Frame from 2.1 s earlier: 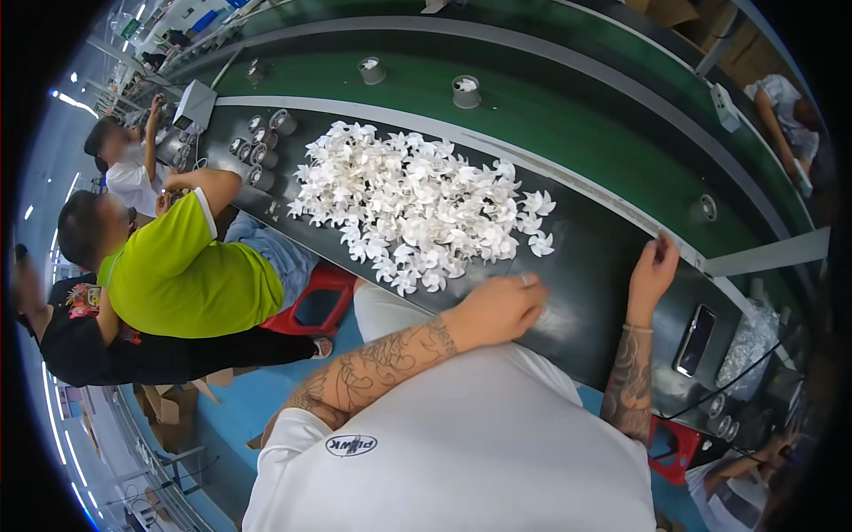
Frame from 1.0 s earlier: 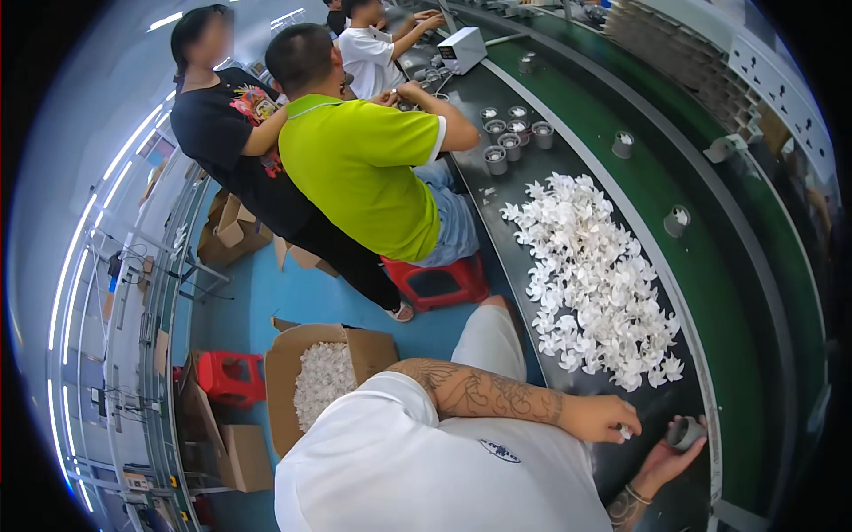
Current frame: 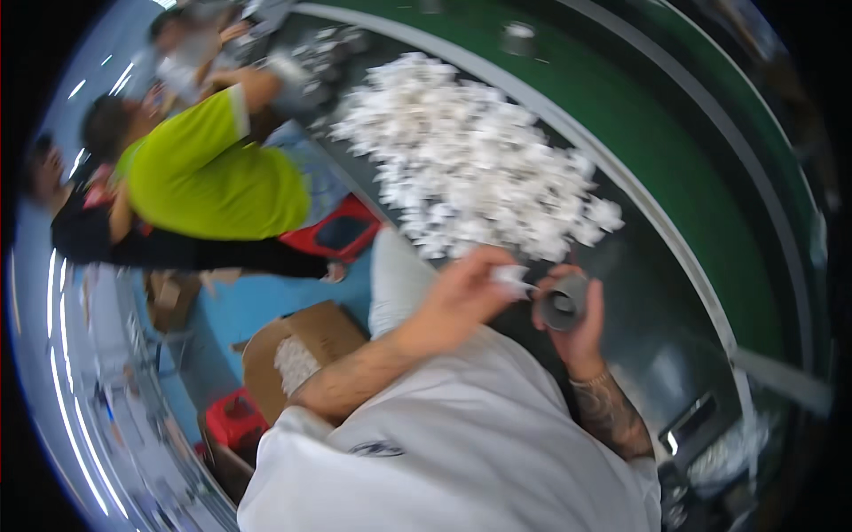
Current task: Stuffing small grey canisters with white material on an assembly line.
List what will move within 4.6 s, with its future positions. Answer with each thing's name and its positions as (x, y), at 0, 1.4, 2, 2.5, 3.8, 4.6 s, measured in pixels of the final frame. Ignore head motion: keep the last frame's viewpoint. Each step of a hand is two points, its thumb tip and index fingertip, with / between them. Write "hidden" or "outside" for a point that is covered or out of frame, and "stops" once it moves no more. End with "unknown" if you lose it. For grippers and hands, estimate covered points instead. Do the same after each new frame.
grey canister: (563, 303) (561, 306) (559, 307) (553, 310) (544, 323) (691, 220)
white plastic fan blade: (511, 279) (457, 326) (514, 308) (547, 324) (548, 327) hidden
left hand: (503, 292)/(512, 276) (386, 302)/(423, 316) (522, 321)/(526, 297) (532, 322)/(545, 312) (543, 329)/(533, 301) (480, 266)/(478, 238)
right hand: (601, 277)/(555, 272) (599, 275)/(551, 274) (605, 278)/(555, 271) (593, 279)/(548, 271) (580, 284)/(541, 282) (722, 224)/(753, 216)

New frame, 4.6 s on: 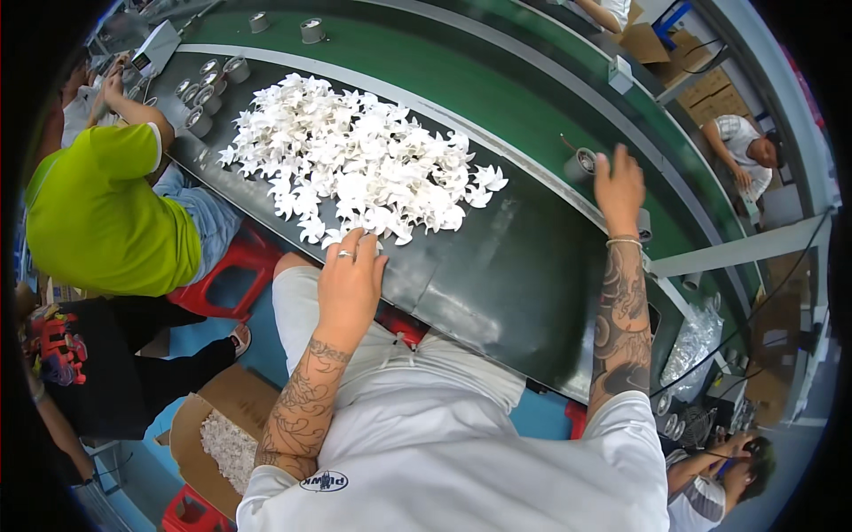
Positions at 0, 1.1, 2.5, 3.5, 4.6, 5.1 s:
grey canister: (643, 225) (522, 222) (502, 250) (499, 265) (494, 269) (542, 219)
white plastic fan blade: hidden hidden (469, 245) (491, 272) (475, 271) hidden
left hand: (384, 260)/(376, 231) (404, 264)/(392, 229) (471, 252)/(463, 229) (486, 280)/(491, 268) (459, 295)/(452, 278) unknown
right hand: (597, 168)/(624, 153) (545, 207)/(542, 199) (532, 218)/(500, 226) (523, 226)/(489, 242) (499, 239)/(488, 243) (590, 169)/(607, 151)

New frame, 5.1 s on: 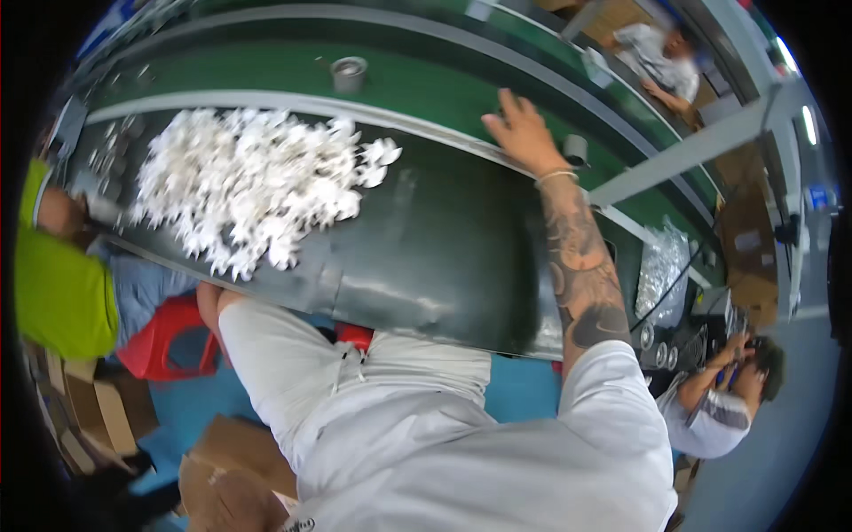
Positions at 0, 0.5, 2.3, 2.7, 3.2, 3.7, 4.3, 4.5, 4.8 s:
grey canister: (359, 149) (326, 64) stops
grey canister: (575, 149) (564, 137) (442, 193) (406, 222) (391, 236) (388, 240) (383, 253) (393, 251) (457, 168)
white plastic fan blade: hidden hidden hidden (392, 238) (426, 255) (417, 253) hidden hidden hidden
right hand: (495, 116)/(511, 93) (559, 129)/(577, 126) (417, 202)/(433, 200) (450, 187)/(424, 203) (431, 197)/(411, 225) (425, 202)/(409, 227) (416, 217)/(407, 238) (421, 221)/(415, 230) (464, 167)/(476, 153)

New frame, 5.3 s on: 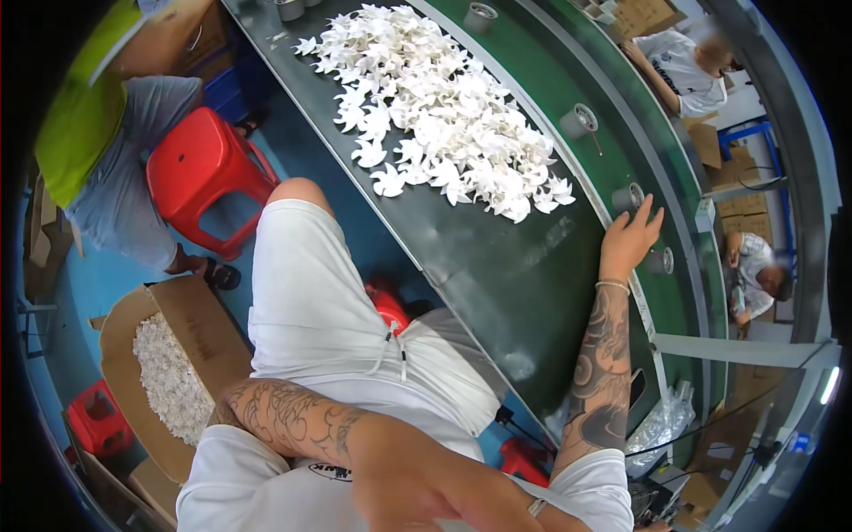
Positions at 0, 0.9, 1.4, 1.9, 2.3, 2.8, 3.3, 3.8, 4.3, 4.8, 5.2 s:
grey canister: (659, 261) (653, 257) (664, 241) (664, 235) (660, 234) (660, 231) (660, 232) (658, 235) (657, 234) (657, 217) (655, 218)
white plastic fan blade: hidden (567, 192) (647, 213) (668, 241) (663, 241) (662, 234) (659, 236) (661, 240) (663, 239) (653, 218) (655, 221)
left hand: (335, 514)/outside (568, 225)/(572, 214) (605, 206)/(605, 205) (613, 243)/(619, 237) (606, 242)/(615, 238) (606, 237)/(613, 230) (608, 234)/(608, 228) (607, 245)/(623, 222) (609, 249)/(629, 223) (608, 226)/(613, 198) (605, 227)/(612, 201)
right hand: (627, 214)/(649, 196) (653, 253)/(657, 260) (644, 244)/(642, 235) (641, 238)/(623, 215) (640, 237)/(618, 215) (640, 234)/(616, 214) (639, 232)/(614, 213) (636, 232)/(616, 221) (634, 231)/(614, 227) (618, 227)/(623, 207) (618, 226)/(621, 208)

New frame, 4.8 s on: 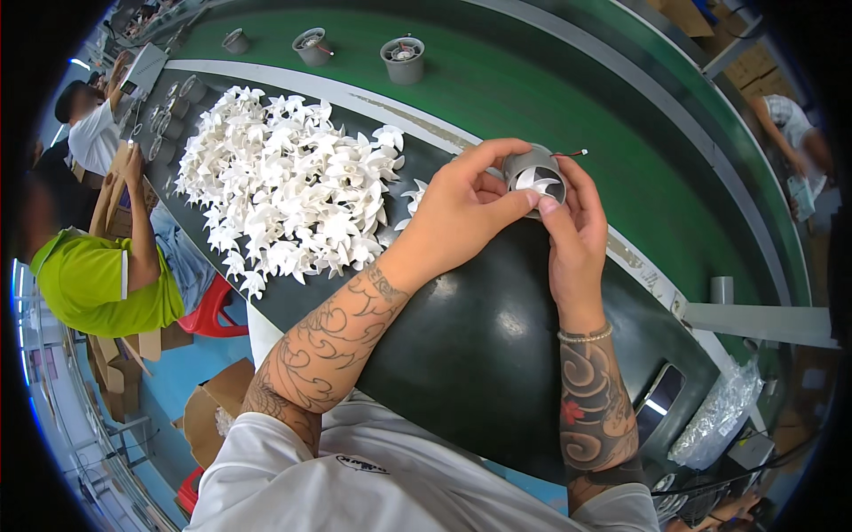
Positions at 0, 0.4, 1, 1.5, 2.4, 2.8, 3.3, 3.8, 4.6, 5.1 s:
grey canister: (535, 180) (537, 182) (533, 187) (577, 179) (488, 106) stops
grey canister: (720, 289) (720, 289) (720, 289) (720, 289) (720, 289) (679, 244) (532, 250) (579, 265) (562, 289) (553, 297)
white plastic fan blade: (535, 184) (542, 187) (535, 194) (575, 179) (491, 96) stops
white plastic fan blade: hidden hidden hidden hidden (582, 257) (599, 240) (586, 232) (572, 258) (555, 256) (544, 258)
left hand: (527, 200)/(525, 152) (525, 203)/(526, 156) (528, 204)/(527, 156) (488, 181)/(485, 160) (576, 266)/(579, 247) (603, 252)/(605, 231) (575, 246)/(583, 234) (556, 260)/(570, 242) (542, 261)/(527, 237) (542, 270)/(546, 225)
right hand: (542, 196)/(553, 154) (541, 195)/(552, 157) (545, 192)/(547, 161) (579, 181)/(597, 166) (631, 207)/(653, 188) (686, 226)/(706, 220) (637, 210)/(585, 191) (613, 216)/(571, 191) (590, 220)/(552, 196) (588, 216)/(551, 209)

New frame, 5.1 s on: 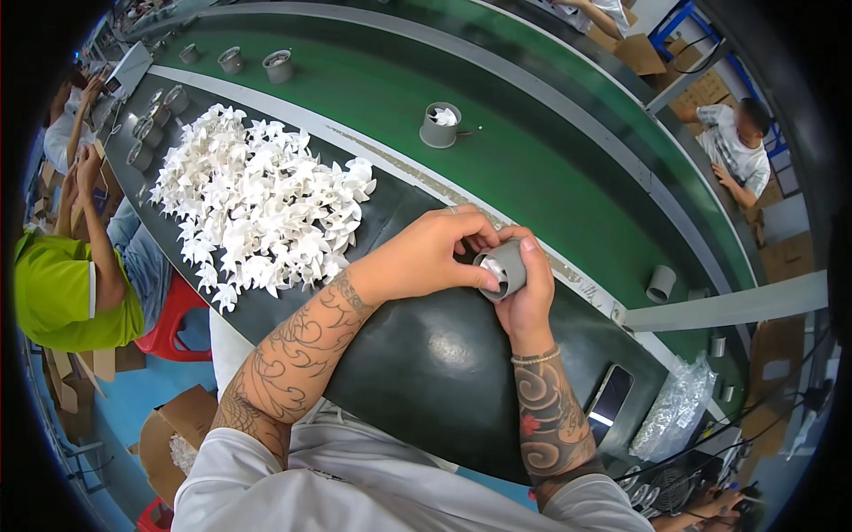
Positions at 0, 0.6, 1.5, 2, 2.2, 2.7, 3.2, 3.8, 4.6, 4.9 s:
grey canister: (503, 270) (504, 268) (506, 268) (545, 239) (542, 231) (538, 214) (509, 198) stops
grey canister: (660, 282) (660, 282) (660, 282) (660, 282) (660, 282) (660, 282) (591, 262) (244, 420) (289, 386) (281, 390)
white plastic fan blade: hidden hidden hidden hidden (337, 270) (399, 300) (404, 271) (402, 346) (389, 343) (392, 346)
left hand: (491, 283)/(493, 245) (489, 281)/(493, 248) (493, 281)/(498, 250) (422, 246)/(412, 229) (377, 314)/(372, 287) (401, 307)/(400, 291) (418, 283)/(416, 274) (405, 344)/(408, 328) (399, 337)/(384, 336) (400, 338)/(385, 335)
right hand: (530, 237)/(497, 233) (532, 235)/(497, 235) (533, 234)/(499, 235) (530, 231)/(550, 208) (529, 233)/(549, 203) (554, 211)/(570, 180) (607, 223)/(634, 207) (459, 279)/(431, 281) (441, 283)/(410, 270) (436, 288)/(408, 278)

